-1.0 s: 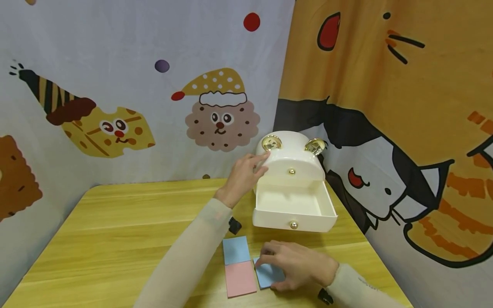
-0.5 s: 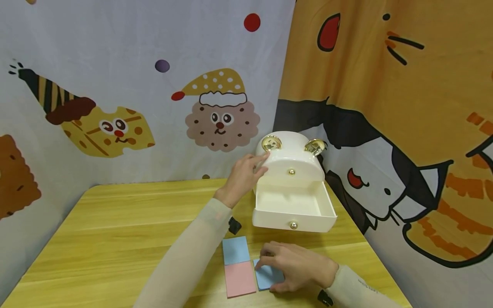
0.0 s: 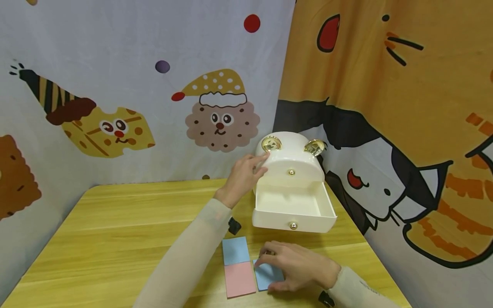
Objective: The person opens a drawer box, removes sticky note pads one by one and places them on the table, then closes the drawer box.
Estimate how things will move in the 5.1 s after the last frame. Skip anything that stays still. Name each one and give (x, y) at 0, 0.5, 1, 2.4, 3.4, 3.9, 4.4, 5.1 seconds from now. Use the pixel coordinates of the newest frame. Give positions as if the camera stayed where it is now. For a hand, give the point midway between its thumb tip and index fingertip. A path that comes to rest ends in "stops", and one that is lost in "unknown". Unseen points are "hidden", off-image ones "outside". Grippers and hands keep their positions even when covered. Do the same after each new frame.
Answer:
white rectangular drawer with gold knob: (293, 210) (293, 210) (293, 210) (293, 210) (294, 209) (294, 207) (295, 205) (293, 200)
right hand: (262, 280) (265, 270) (265, 260) (290, 230) (293, 230) (294, 226) (297, 223) (294, 214)

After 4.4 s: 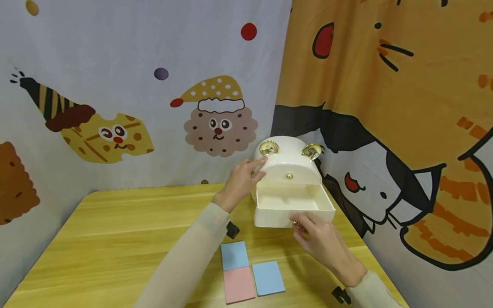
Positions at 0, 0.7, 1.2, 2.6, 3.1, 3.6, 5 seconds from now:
white rectangular drawer with gold knob: (293, 209) (291, 204) (289, 200) (287, 193) stops
right hand: (295, 226) (292, 218) (290, 211) (287, 197) (285, 195) (286, 196) (283, 210)

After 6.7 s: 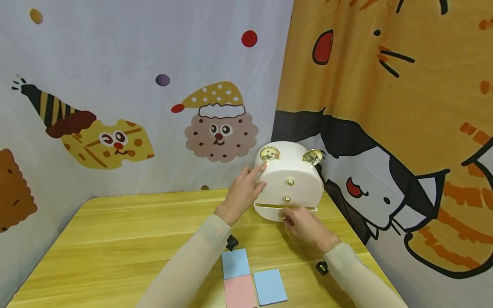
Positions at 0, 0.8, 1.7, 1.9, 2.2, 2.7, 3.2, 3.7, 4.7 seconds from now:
white curved drawer with gold knob: (283, 213) (286, 217) (288, 222) (288, 222) (288, 223) (289, 225) (289, 226) (290, 229) (290, 231)
right hand: (285, 221) (286, 229) (288, 237) (289, 238) (289, 240) (290, 243) (290, 246) (290, 250) (292, 256)

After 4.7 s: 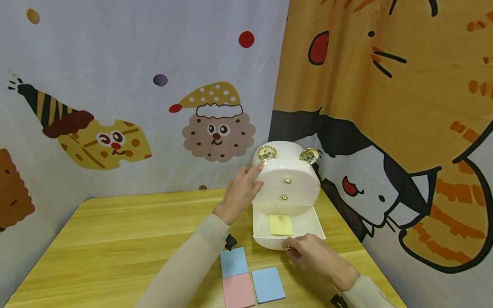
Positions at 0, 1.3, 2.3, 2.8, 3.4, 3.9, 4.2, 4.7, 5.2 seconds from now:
right hand: (289, 253) (291, 242) (280, 228) (276, 230) (276, 233) stops

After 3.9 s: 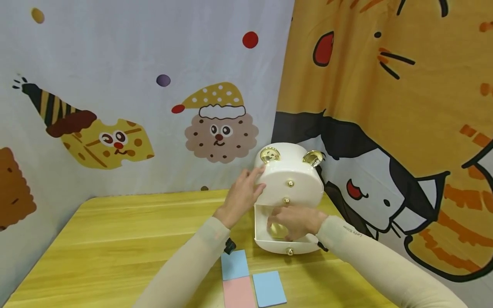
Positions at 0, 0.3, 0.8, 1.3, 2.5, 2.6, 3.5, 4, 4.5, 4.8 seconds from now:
yellow sticky note pad: (281, 229) (281, 229) (281, 229) (282, 229) (282, 227) (282, 227) (285, 223) (288, 232) (290, 246) (290, 252)
right hand: (279, 237) (280, 237) (280, 237) (281, 238) (282, 233) (282, 232) (282, 229) (284, 239) (286, 253) (287, 260)

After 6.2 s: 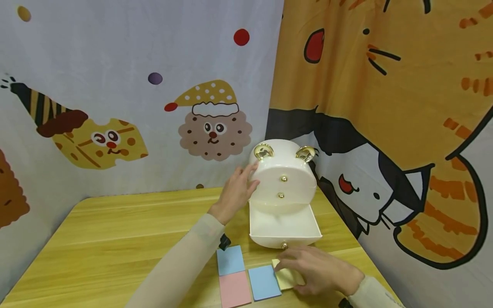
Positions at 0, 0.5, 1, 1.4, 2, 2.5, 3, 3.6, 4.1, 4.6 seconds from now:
right hand: (286, 283) (289, 282) (288, 277) (288, 266) (287, 251) (284, 251) (285, 250) (285, 249) (285, 243) (283, 238)

